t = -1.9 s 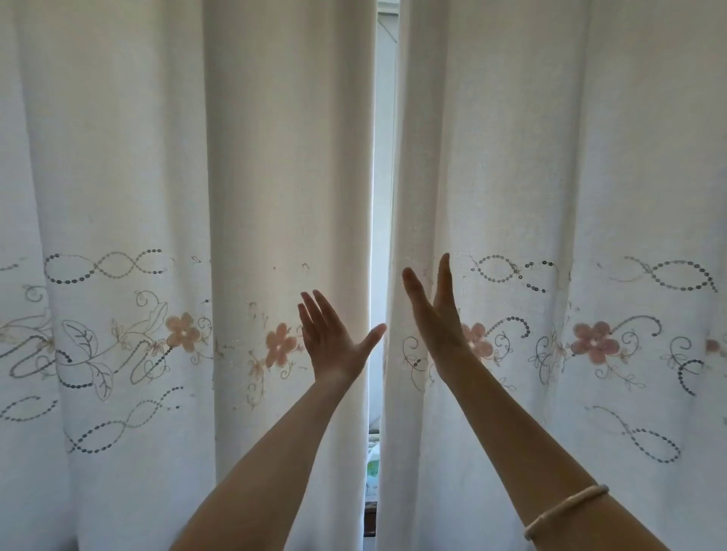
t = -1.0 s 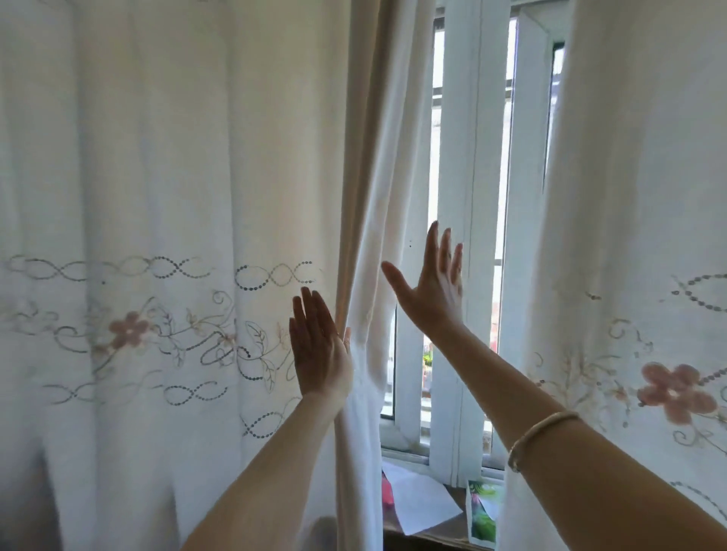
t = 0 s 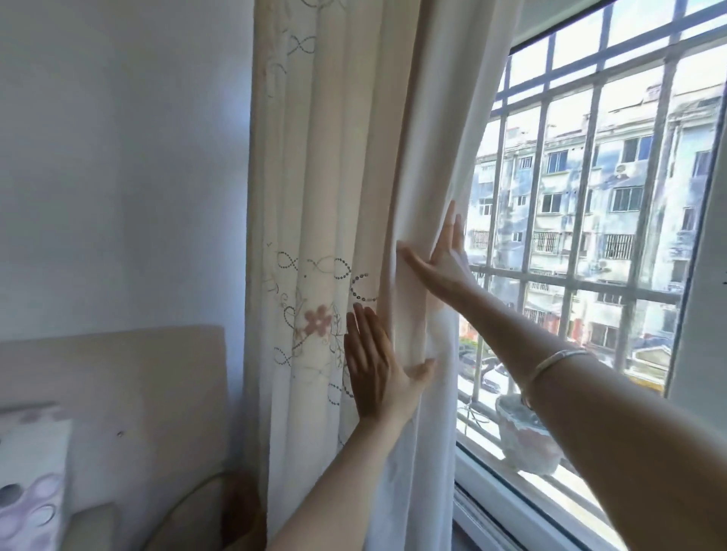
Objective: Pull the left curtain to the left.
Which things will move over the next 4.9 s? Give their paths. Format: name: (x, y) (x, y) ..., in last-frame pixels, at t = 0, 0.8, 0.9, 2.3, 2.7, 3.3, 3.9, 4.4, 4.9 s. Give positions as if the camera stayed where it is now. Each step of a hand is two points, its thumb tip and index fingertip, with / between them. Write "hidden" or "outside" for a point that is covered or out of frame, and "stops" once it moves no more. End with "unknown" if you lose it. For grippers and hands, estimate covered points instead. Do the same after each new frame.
white embroidered curtain panel: (363, 273) (309, 256) (304, 255) (270, 234) (262, 233) (264, 231) (263, 236) (259, 235) (261, 246)
left hand: (437, 360)/(366, 313) (331, 313)/(290, 280) (324, 309)/(285, 276) (260, 285)/(245, 267) (252, 278)/(240, 274) (257, 271)/(248, 265) (256, 270)/(246, 266) (256, 273)/(242, 269) (264, 290)/(245, 273)
right hand: (394, 243)/(451, 198) (305, 230)/(342, 204) (298, 229)/(334, 205) (259, 226)/(275, 214) (252, 233)/(266, 221) (254, 231)/(267, 221) (254, 233)/(267, 222) (251, 235)/(265, 222) (259, 242)/(276, 228)

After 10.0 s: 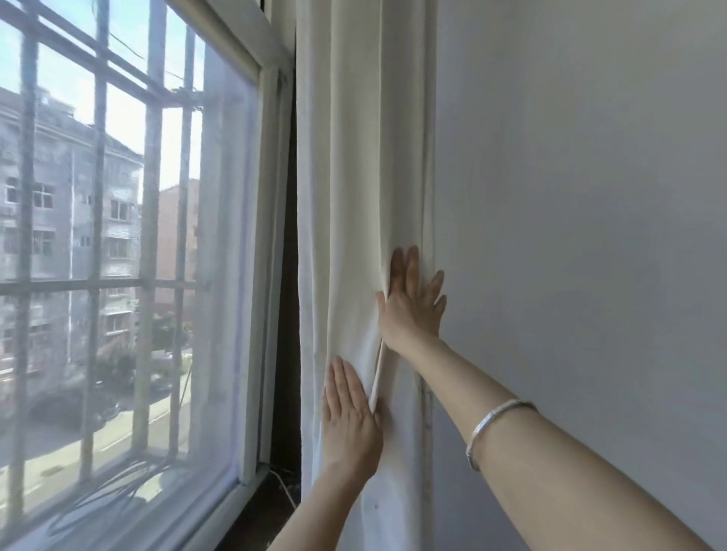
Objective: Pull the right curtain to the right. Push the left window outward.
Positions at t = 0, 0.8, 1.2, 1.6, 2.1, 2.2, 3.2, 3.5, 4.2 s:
white embroidered curtain panel: (366, 284) (361, 295) (365, 292) (365, 315) stops
left hand: (372, 390)/(342, 358) (365, 355)/(354, 328) (372, 358)/(361, 330) (376, 356)/(337, 323) (168, 418)/(55, 357) (25, 448)/outside unknown
right hand: (380, 288)/(401, 248) (382, 282)/(388, 252) (384, 282)/(394, 255) (366, 288)/(392, 254) (163, 288)/(224, 211) (35, 281)/(124, 188) unknown

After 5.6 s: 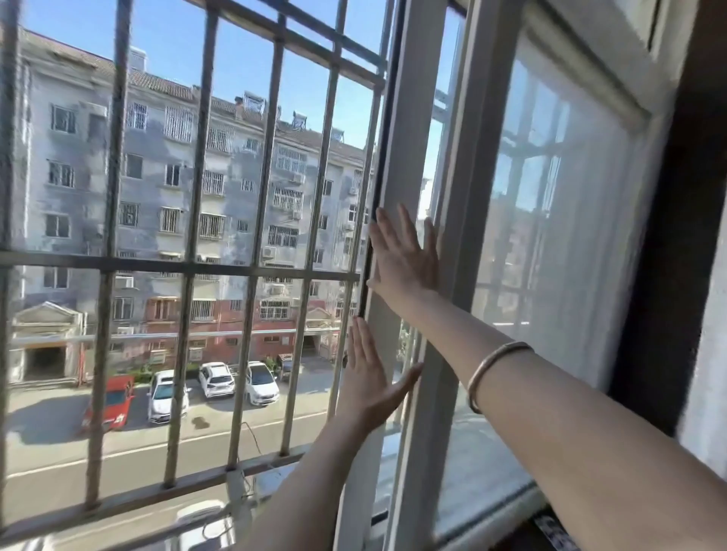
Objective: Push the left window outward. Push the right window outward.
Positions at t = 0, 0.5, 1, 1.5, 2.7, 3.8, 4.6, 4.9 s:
white-framed sliding window sash: (437, 273) (466, 275) (464, 284) (464, 284) hidden hidden hidden hidden
left hand: (424, 366)/(356, 314) (445, 359)/(386, 313) (433, 364)/(392, 315) (336, 345)/(298, 302) unknown
right hand: (371, 262)/(370, 206) (399, 250)/(394, 209) (398, 258)/(399, 212) (323, 252)/(353, 202) unknown

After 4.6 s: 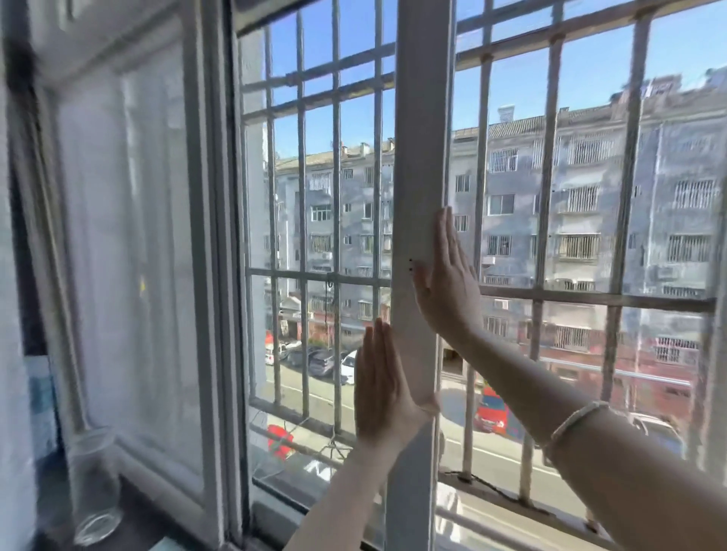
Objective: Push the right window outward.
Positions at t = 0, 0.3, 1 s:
white-framed sliding window sash: (329, 273) (281, 271) (228, 258)
left hand: (436, 404)/(382, 332) (371, 380)/(336, 309) (280, 357)/(264, 293)
right hand: (416, 260)/(442, 206) (349, 255)/(361, 207) (280, 250)/(263, 210)

